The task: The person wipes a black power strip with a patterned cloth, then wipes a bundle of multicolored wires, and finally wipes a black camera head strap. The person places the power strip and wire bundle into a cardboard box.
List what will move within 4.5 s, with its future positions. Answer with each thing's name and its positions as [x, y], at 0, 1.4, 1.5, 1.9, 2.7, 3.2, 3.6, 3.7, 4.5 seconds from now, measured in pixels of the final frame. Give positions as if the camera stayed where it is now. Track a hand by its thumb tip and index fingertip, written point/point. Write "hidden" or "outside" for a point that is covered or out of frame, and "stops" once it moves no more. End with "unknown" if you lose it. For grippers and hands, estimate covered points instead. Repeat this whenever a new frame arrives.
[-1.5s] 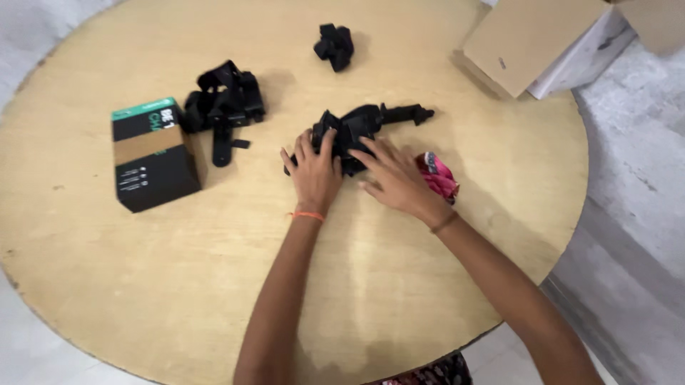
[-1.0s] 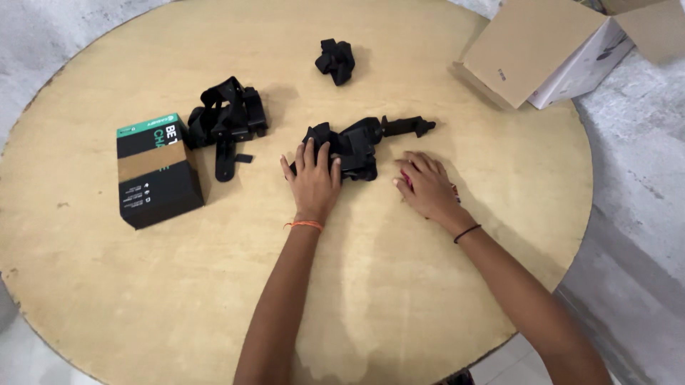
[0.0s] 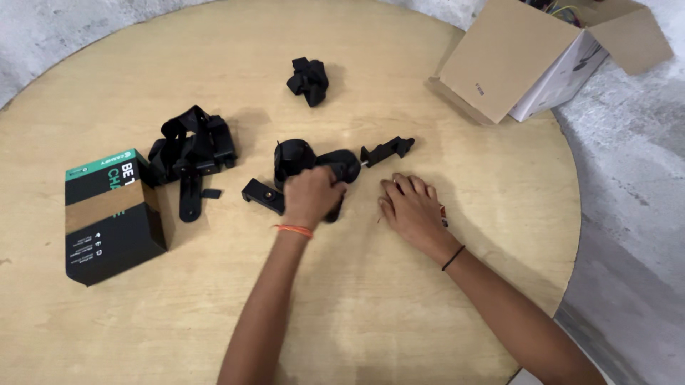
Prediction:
black camera head strap: [314, 173] [319, 186] [319, 186] [319, 186] [350, 205] [343, 201] [347, 204] [347, 203] [341, 197]
pink patterned cloth: [424, 210] [421, 212] [422, 211] [409, 208] [378, 200] [358, 213] [363, 216] [365, 212] [355, 212]
black phone clamp: [334, 184] [247, 158] [245, 157] [246, 151] [254, 158] stops
left hand: [343, 188]/[331, 184] [254, 166]/[252, 146] [248, 170]/[252, 153] [270, 164]/[271, 152] [346, 199]/[347, 198] [340, 190]/[344, 188] [339, 192]/[342, 191] [338, 191]/[341, 190] [329, 178]/[330, 174]
right hand: [381, 202]/[384, 184] [381, 206]/[382, 188] [381, 206]/[382, 188] [385, 210]/[390, 182] [376, 208]/[367, 185] [364, 225]/[358, 209] [372, 221]/[363, 208] [375, 218]/[367, 206] [362, 232]/[358, 212]

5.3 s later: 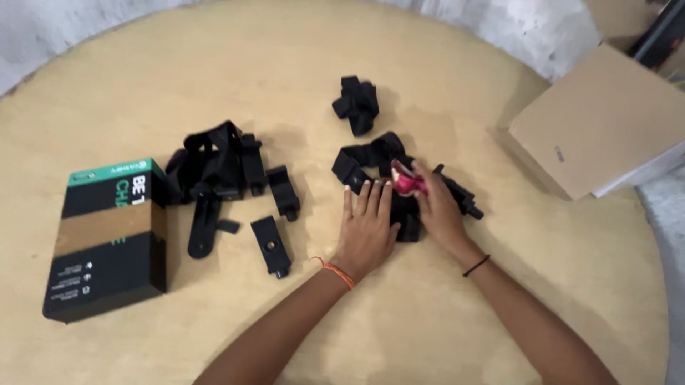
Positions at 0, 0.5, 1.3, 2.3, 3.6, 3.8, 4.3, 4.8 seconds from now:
black camera head strap: [377, 180] [384, 182] [393, 184] [398, 213] [405, 206] [399, 217] stops
pink patterned cloth: [407, 180] [419, 177] [434, 173] [431, 186] [454, 175] [426, 192] [425, 192] [420, 208]
left hand: [401, 229]/[387, 185] [400, 236]/[382, 186] [388, 237]/[398, 202] [394, 221]/[392, 196] [382, 218]/[396, 200] [383, 216]/[393, 199] [397, 231]/[398, 183] [396, 231]/[397, 195]
right hand: [417, 196]/[411, 171] [438, 204]/[417, 183] [448, 194]/[431, 179] [448, 201]/[435, 182] [467, 193]/[454, 185] [456, 206]/[431, 189] [452, 211]/[422, 195] [434, 210]/[416, 206]

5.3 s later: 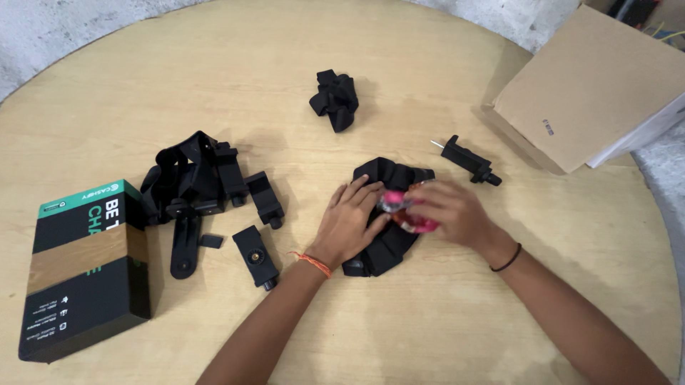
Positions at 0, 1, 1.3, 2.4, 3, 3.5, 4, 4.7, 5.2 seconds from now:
black camera head strap: [385, 216] [385, 204] [366, 186] [361, 206] [368, 200] [361, 208] [369, 214] stops
pink patterned cloth: [410, 209] [384, 202] [403, 191] [383, 228] [431, 180] [396, 216] [396, 199] [417, 178] [397, 186]
left hand: [389, 219]/[383, 191] [352, 190]/[370, 193] [327, 180]/[338, 177] [363, 184]/[382, 193] [379, 206]/[387, 198] [367, 185]/[378, 198] [373, 194]/[381, 205] stops
right hand: [430, 206]/[417, 200] [401, 230]/[373, 224] [425, 207]/[408, 199] [401, 245]/[386, 230] [426, 186]/[430, 160] [409, 225]/[393, 196] [417, 216]/[404, 186] [423, 202]/[410, 177] [422, 210]/[394, 184]

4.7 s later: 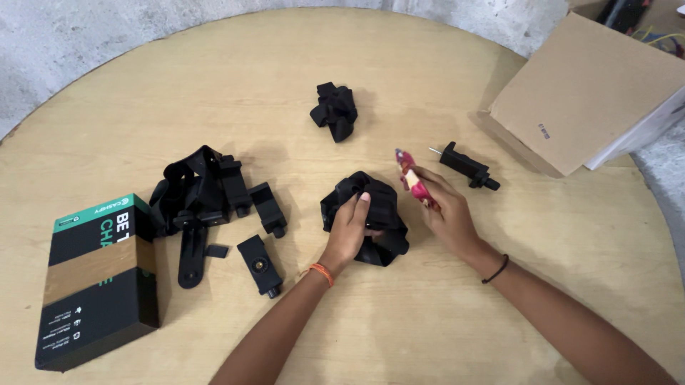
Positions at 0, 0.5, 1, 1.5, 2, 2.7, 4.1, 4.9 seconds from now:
pink patterned cloth: [413, 180] [393, 189] [380, 224] [400, 215] [417, 209] [436, 192] [395, 199] [399, 193]
left hand: [364, 196]/[376, 201] [369, 196]/[378, 203] [356, 194]/[364, 210] [361, 191]/[366, 207] [398, 216]/[379, 176] [376, 221]/[371, 189] [400, 236]/[380, 191] [390, 228]/[377, 193]
right hand: [420, 204]/[406, 179] [419, 212]/[391, 187] [397, 233]/[384, 234] [393, 225]/[393, 204] [409, 215]/[409, 209] [433, 187]/[432, 172] [405, 212]/[398, 192] [403, 205]/[389, 187]

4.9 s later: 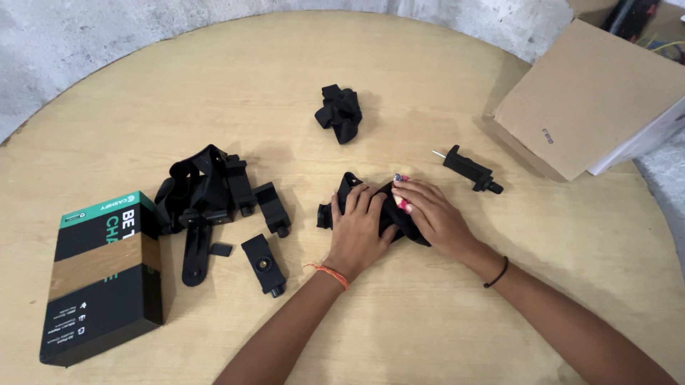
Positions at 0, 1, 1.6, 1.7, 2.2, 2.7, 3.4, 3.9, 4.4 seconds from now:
pink patterned cloth: [404, 195] [414, 196] [415, 198] [415, 197] [413, 197] [411, 197] [410, 198] [417, 188] [404, 199]
left hand: [394, 230]/[382, 194] [395, 232]/[386, 197] [414, 237]/[386, 200] [413, 236]/[385, 201] [411, 231]/[385, 202] [411, 230]/[386, 202] [410, 231]/[385, 202] [402, 233]/[387, 201] [395, 234]/[390, 205]
right hand: [407, 207]/[393, 189] [421, 210]/[404, 191] [424, 199]/[408, 191] [423, 200]/[408, 191] [423, 204]/[405, 194] [421, 206]/[405, 194] [419, 208]/[404, 201] [424, 202]/[410, 197] [415, 212]/[405, 211]

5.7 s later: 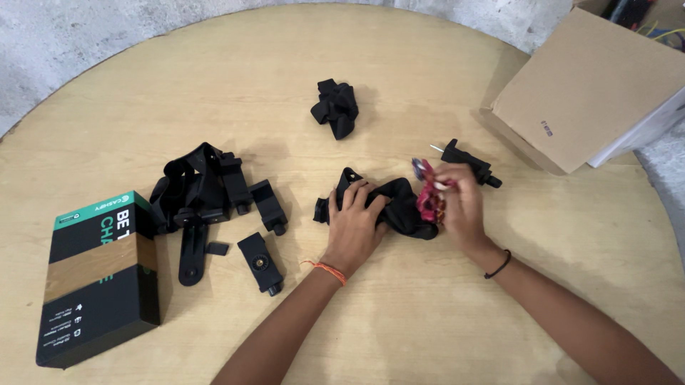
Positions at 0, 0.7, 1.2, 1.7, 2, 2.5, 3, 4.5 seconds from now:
pink patterned cloth: [430, 192] [415, 197] [410, 194] [406, 195] stops
right hand: [438, 190]/[427, 184] [424, 201]/[415, 203] [399, 215]/[401, 208] [406, 212]/[402, 196] [394, 229]/[386, 203] [389, 229]/[388, 204] [396, 219]/[392, 203] [397, 220]/[392, 206]

